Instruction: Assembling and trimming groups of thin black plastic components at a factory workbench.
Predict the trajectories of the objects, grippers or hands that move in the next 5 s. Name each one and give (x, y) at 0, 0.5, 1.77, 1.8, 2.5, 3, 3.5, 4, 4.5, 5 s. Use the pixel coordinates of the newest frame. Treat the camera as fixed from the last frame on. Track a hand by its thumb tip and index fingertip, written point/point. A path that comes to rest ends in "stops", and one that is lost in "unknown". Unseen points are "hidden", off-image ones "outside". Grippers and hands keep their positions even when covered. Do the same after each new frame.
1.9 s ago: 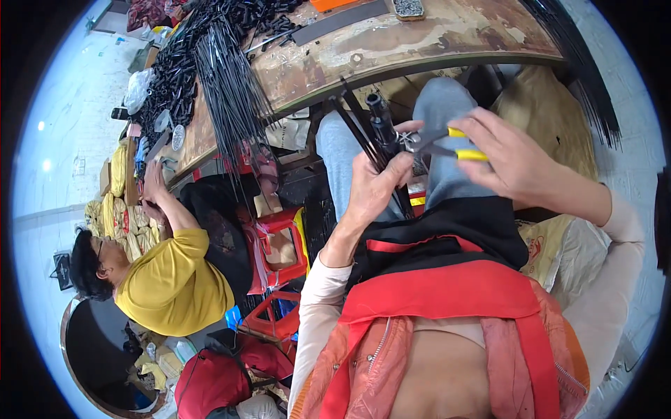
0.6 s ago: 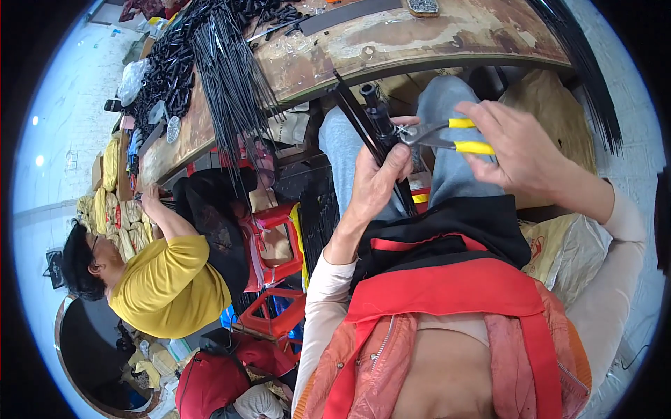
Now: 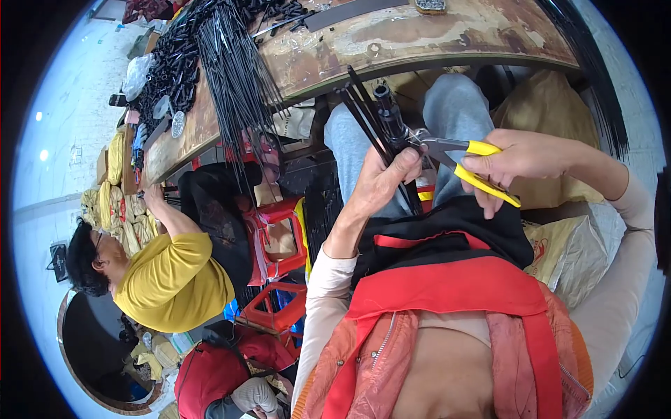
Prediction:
yellow-handled end-cutting pliers: (464, 160) (471, 156) (448, 131) (449, 130) (461, 120) (466, 130) (453, 111) (463, 124) (456, 141) (451, 166)
bundle of black umbrella ribs with runner: (389, 142) (389, 140) (386, 127) (386, 127) (396, 133) (403, 141) (394, 130) (400, 137) (387, 143) (383, 149)
left hand: (412, 151)/(424, 153) (415, 157)/(412, 153) (404, 119)/(408, 115) (403, 118)/(407, 112) (420, 129)/(417, 141) (418, 130)/(412, 132) (409, 117)/(408, 107) (418, 124)/(416, 106) (416, 142)/(420, 126) (406, 159)/(408, 152)
right hand: (464, 162)/(474, 193) (464, 160)/(483, 195) (455, 147)/(440, 121) (459, 146)/(440, 119) (486, 119)/(452, 84) (478, 146)/(466, 105) (470, 129)/(462, 93) (480, 146)/(469, 107) (467, 154)/(473, 133) (449, 170)/(454, 194)

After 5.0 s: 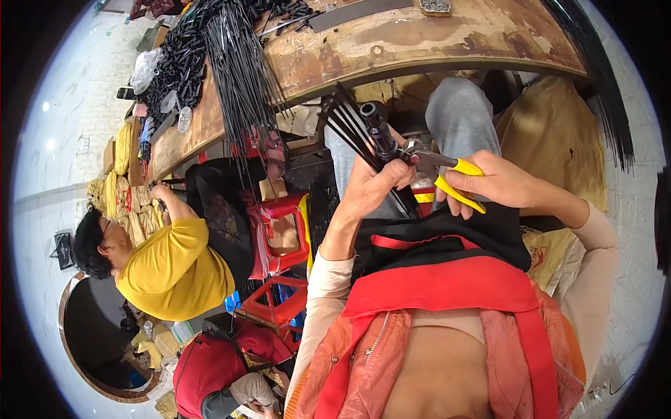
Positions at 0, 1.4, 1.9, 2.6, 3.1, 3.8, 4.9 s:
yellow-handled end-cutting pliers: (448, 172) (434, 4) outside outside (476, 96) (447, 104) (442, 87)
bundle of black umbrella ribs with runner: (380, 153) (384, 104) (385, 130) (383, 147) (397, 130) (382, 139) (388, 131)
small metal sleeve: hidden hidden hidden hidden (431, 122) (414, 126) hidden
left hand: (401, 164)/(405, 157) (392, 92)/(405, 97) (396, 124)/(412, 123) (399, 136)/(413, 134) (384, 121)/(424, 105) (371, 130)/(414, 109) (380, 123)/(412, 94)
right hand: (445, 177)/(450, 200) (446, 7)/(444, 5) outside/(445, 1) outside (444, 125)/(441, 115) (421, 126)/(420, 125) (419, 110)/(423, 109)

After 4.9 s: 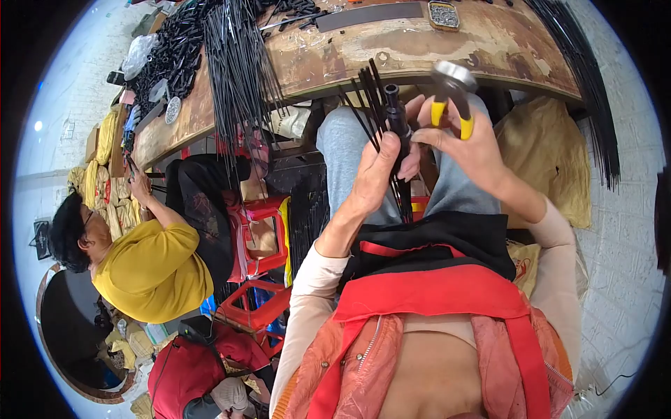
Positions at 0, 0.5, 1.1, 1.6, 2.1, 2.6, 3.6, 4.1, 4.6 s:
yellow-handled end-cutting pliers: (453, 103) (457, 168) (461, 164) (442, 117) (466, 51) stops
bundle of black umbrella ribs with runner: (390, 141) (388, 145) (382, 152) (381, 132) (264, 130) (496, 132) (409, 172) (418, 167) (429, 169)
left hand: (387, 133)/(415, 106) (385, 139)/(425, 140) (376, 143)/(419, 140) (375, 108)/(407, 106) (173, 148)/(202, 104) (376, 125)/(408, 123) (406, 148)/(396, 146) (416, 146)/(408, 149) (427, 160)/(425, 149)
right hand: (424, 123)/(428, 122) (458, 174)/(452, 170) (455, 169)/(469, 185) (443, 137)/(445, 124) (431, 206)/(417, 200) (617, 155)/(621, 134) (411, 158)/(423, 139) (433, 158)/(440, 141) (442, 152)/(448, 139)

